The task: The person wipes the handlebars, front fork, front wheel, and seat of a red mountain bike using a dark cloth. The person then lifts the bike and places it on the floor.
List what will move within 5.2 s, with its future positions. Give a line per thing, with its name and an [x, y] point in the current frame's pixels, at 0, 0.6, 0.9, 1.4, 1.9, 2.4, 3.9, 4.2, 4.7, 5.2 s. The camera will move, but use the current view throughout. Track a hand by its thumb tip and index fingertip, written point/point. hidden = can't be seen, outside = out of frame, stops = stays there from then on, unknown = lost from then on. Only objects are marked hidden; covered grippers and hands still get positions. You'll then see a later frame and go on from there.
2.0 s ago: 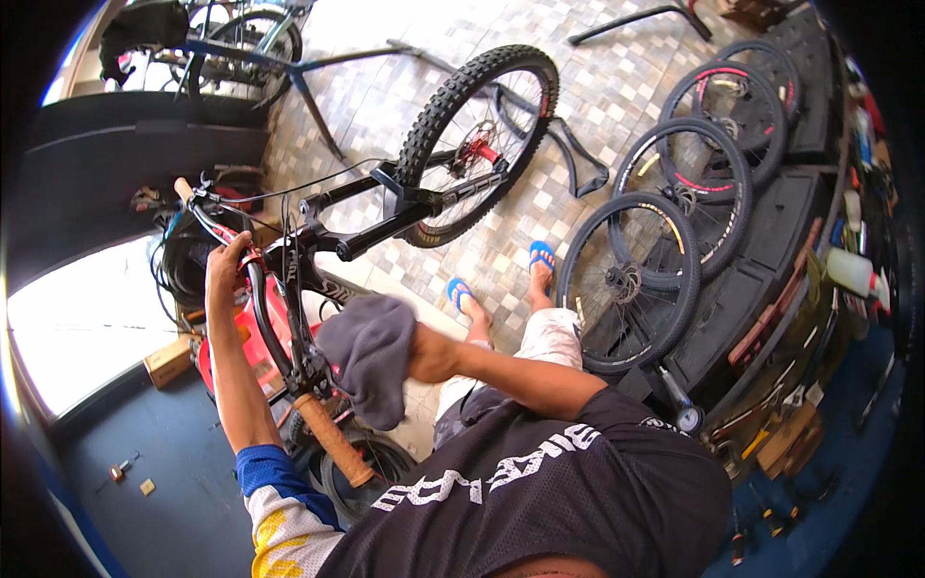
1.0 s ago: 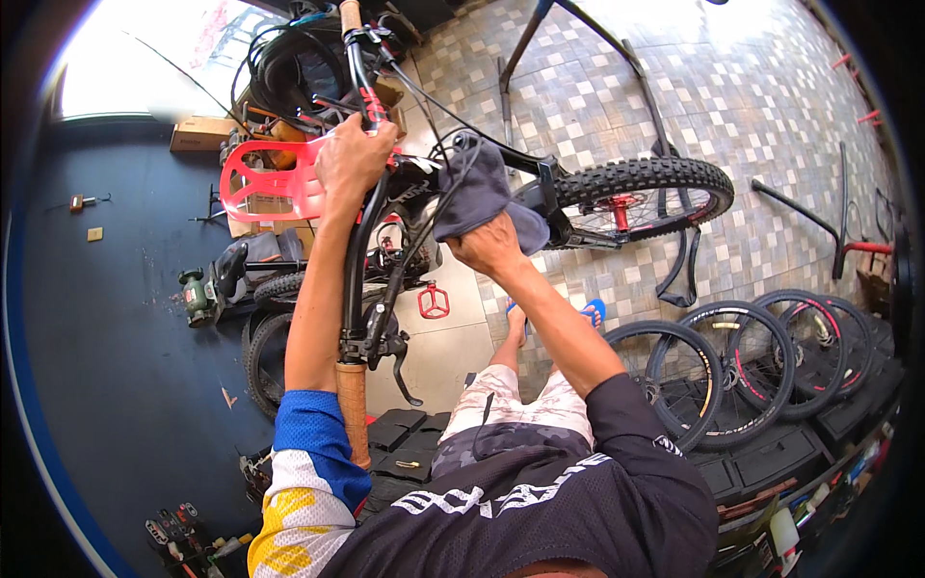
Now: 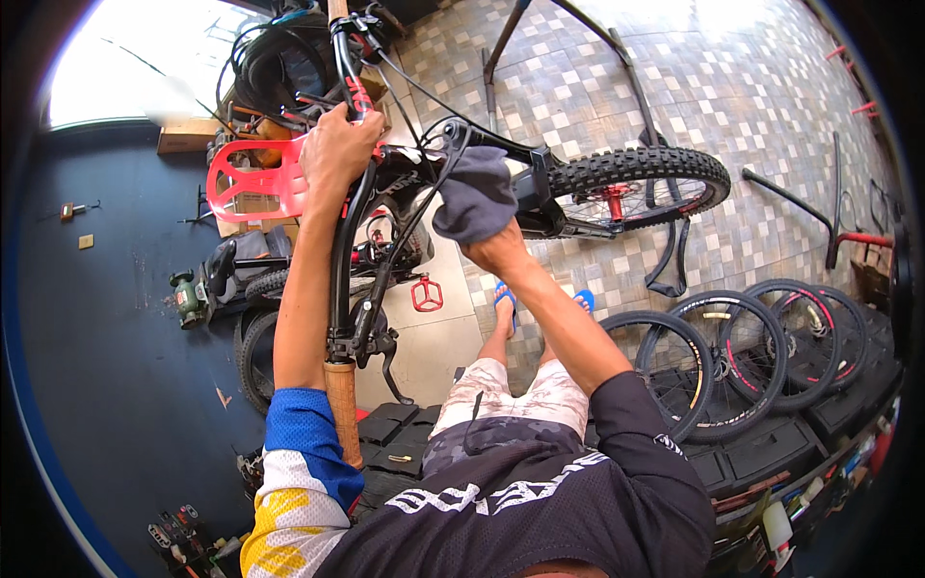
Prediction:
red mountain bike: [400, 185] [421, 195] [431, 225] [429, 210] [420, 191] [421, 175] [421, 174] [413, 181] [412, 167] [393, 189]
dark gray cloth: [476, 195] [490, 164] [517, 163] [500, 156] [479, 149] [521, 250] [555, 232] [620, 288] [580, 216] [591, 222]
left hand: [375, 115]/[353, 123] [382, 141]/[362, 134] [381, 191]/[355, 169] [381, 173]/[355, 151] [383, 133]/[369, 138] [392, 110]/[370, 118] [391, 87]/[367, 90] [374, 90]/[355, 101] [369, 89]/[356, 103] [321, 115]/[315, 112]
right hand: [455, 217]/[444, 189] [466, 193]/[462, 168] [486, 148]/[487, 168] [449, 162]/[461, 165] [485, 170]/[484, 162] [495, 275]/[506, 265] [541, 259]/[548, 230] [623, 290]/[617, 286] [552, 230]/[559, 215] [579, 220]/[579, 212]

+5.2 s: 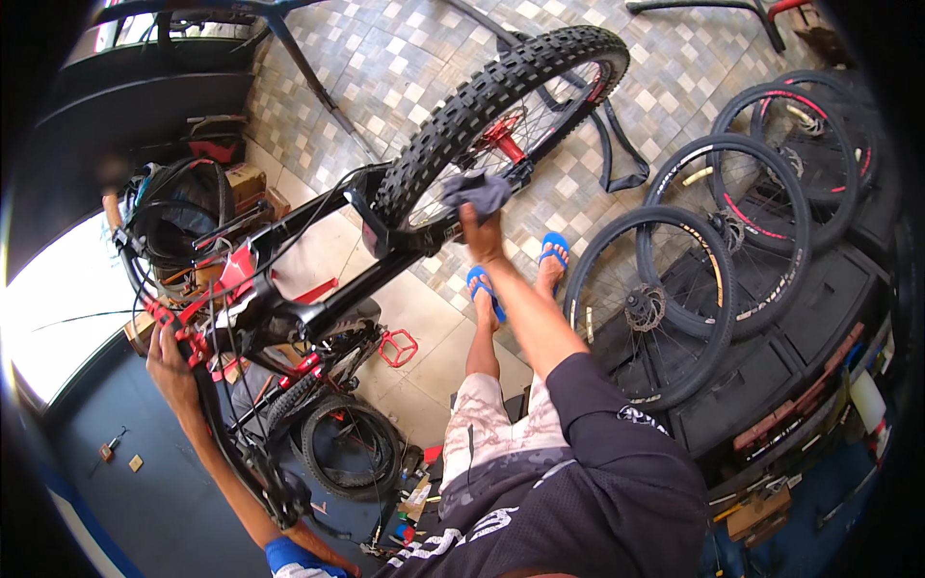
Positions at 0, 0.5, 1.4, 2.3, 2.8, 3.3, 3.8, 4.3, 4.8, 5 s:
red mountain bike: [267, 321] [275, 351] [271, 343] [280, 346] [267, 330] [275, 319] [256, 347] [270, 387] [283, 372] [282, 383]
dark gray cloth: [478, 194] [451, 243] [583, 181] [529, 182] [556, 192] [542, 182] [683, 267] [559, 16] [387, 213] [379, 266]
left hand: [167, 326]/[168, 318] [171, 359]/[173, 349] [167, 348]/[169, 335] [158, 361]/[163, 346] [156, 344]/[158, 328] [154, 334]/[157, 316] [203, 332]/[181, 318] [236, 410]/[219, 401] [219, 422]/[222, 423] [226, 442]/[229, 443]
right hand: [463, 204]/[461, 192] [432, 263]/[440, 237] [550, 188]/[554, 178] [522, 179]/[532, 174] [576, 175]/[568, 173] [556, 165]/[561, 170] [724, 243]/[698, 229] [602, 13]/[578, 6] [395, 214]/[399, 214] [392, 244]/[390, 246]

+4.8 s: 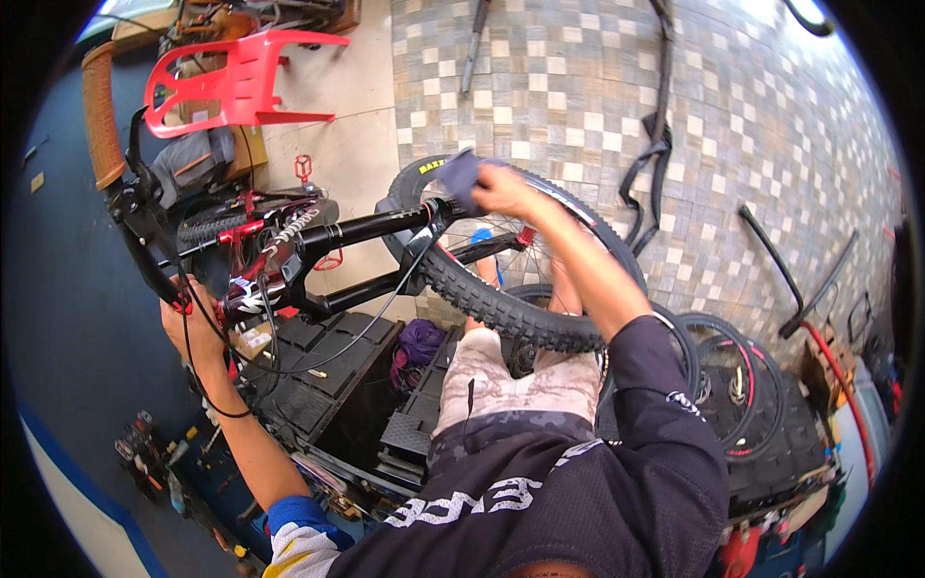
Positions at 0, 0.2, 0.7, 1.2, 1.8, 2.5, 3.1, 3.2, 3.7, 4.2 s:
red mountain bike: [282, 260] [270, 261] [265, 262] [264, 260] [259, 259] [261, 268] stops
dark gray cloth: [460, 179] [413, 207] [426, 210] [415, 206] [410, 208] [439, 186] [420, 200] [420, 202] [444, 196] [433, 221]
left hand: [191, 279]/[190, 277] [186, 299]/[187, 297] [188, 300]/[191, 301] [192, 301]/[192, 301] [190, 295]/[186, 298] [199, 302]/[193, 306] [192, 302]/[193, 305] [193, 307]/[194, 310] stops
right hand: [466, 190]/[466, 186] [440, 204]/[435, 198] [435, 215]/[420, 201] [434, 220]/[431, 206] [408, 229]/[407, 207] [459, 181]/[437, 176] [421, 219]/[420, 199] [423, 221]/[419, 199] [449, 220]/[435, 204] [421, 247]/[419, 230]

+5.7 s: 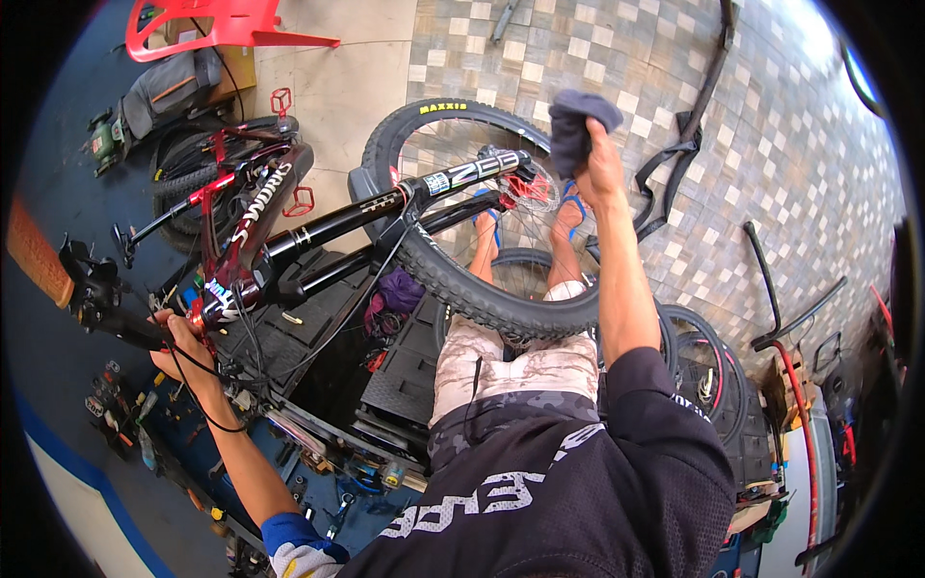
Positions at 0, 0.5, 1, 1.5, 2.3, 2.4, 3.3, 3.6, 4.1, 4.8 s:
red mountain bike: [243, 238] [251, 230] [255, 213] [252, 214] [238, 235] [238, 236] [221, 235] [214, 181] [211, 197] [306, 246]
dark gray cloth: [578, 127] [452, 151] [529, 132] [483, 141] [583, 140] [586, 144] [584, 218] [521, 304] [315, 510] [558, 485]
left hand: [172, 315]/[175, 312] [173, 321]/[170, 319] [169, 324]/[171, 324] [165, 329]/[166, 329] [170, 313]/[169, 309] [171, 310]/[170, 307] [153, 199]/[143, 206] [161, 153]/[139, 140] [204, 119]/[183, 82] [126, 231]/[122, 216]
right hand: [589, 120]/[566, 112] [450, 165]/[460, 154] [528, 146]/[540, 141] [484, 165]/[496, 145] [565, 146]/[582, 139] [569, 150]/[582, 144] [592, 230]/[580, 207] [570, 316]/[551, 276] [279, 538]/[297, 516] [544, 503]/[605, 516]

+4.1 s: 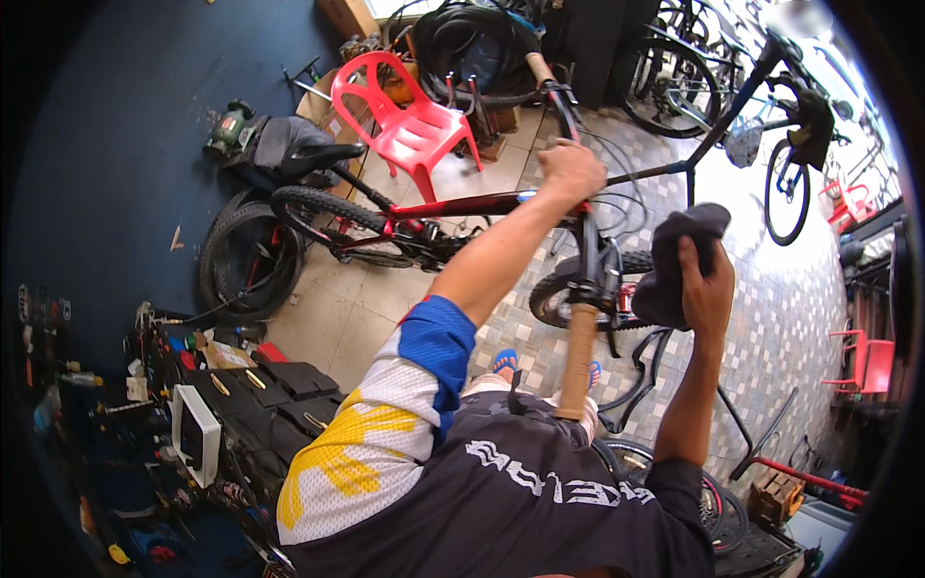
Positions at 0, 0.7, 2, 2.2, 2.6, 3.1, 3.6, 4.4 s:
red mountain bike: [484, 207] [548, 264] [667, 266] [689, 265] [705, 252] [727, 262] [718, 250] [728, 256]
dark gray cloth: [675, 263] [719, 293] [809, 308] [819, 307] [762, 243] [705, 246] [654, 248] [646, 227]
left hand: [596, 165]/[563, 146] [411, 160]/[396, 152] [564, 182]/[547, 199] [588, 182]/[578, 201] [614, 190]/[617, 203] [632, 197]/[664, 236] [628, 189]/[660, 225] [620, 192]/[651, 229]
right hand: [684, 241]/[684, 235] [720, 323]/[737, 287] [814, 331]/[817, 309] [823, 326]/[827, 308] [774, 227]/[781, 229] [663, 225]/[682, 223] [634, 226]/[650, 221] [613, 215]/[650, 222]

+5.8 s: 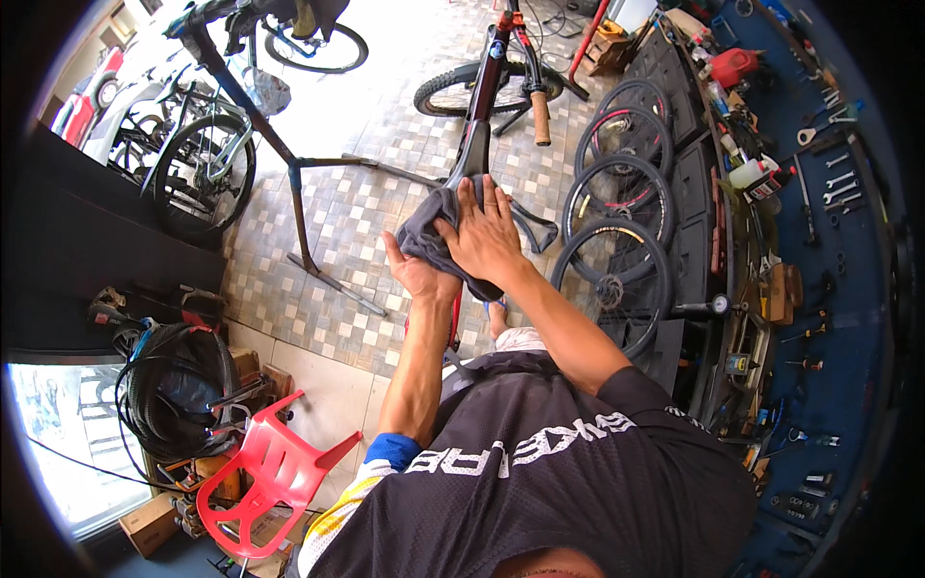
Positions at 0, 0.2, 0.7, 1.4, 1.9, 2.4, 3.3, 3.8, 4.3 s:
red mountain bike: [477, 137] [483, 134] [476, 138] [473, 136] [474, 146] [476, 149] [491, 182] [480, 195] [473, 181]
dark gray cloth: [434, 228] [436, 219] [424, 224] [441, 244] [432, 222] [532, 186] [652, 311] [761, 452] hidden
left hand: [382, 233]/[434, 200] [387, 223]/[439, 192] [378, 219]/[429, 194] [365, 207]/[426, 195] [334, 226]/[407, 211] [442, 252]/[447, 229] [461, 191]/[424, 141] [407, 168]/[375, 128] [385, 178]/[352, 142]
right hand: [439, 221]/[468, 179] [434, 208]/[469, 170] [430, 220]/[462, 181] [467, 258]/[466, 248] [398, 285]/[393, 238] [589, 138]/[560, 142] [665, 297]/[679, 291] [778, 449]/[784, 457] [755, 383]/[767, 382]

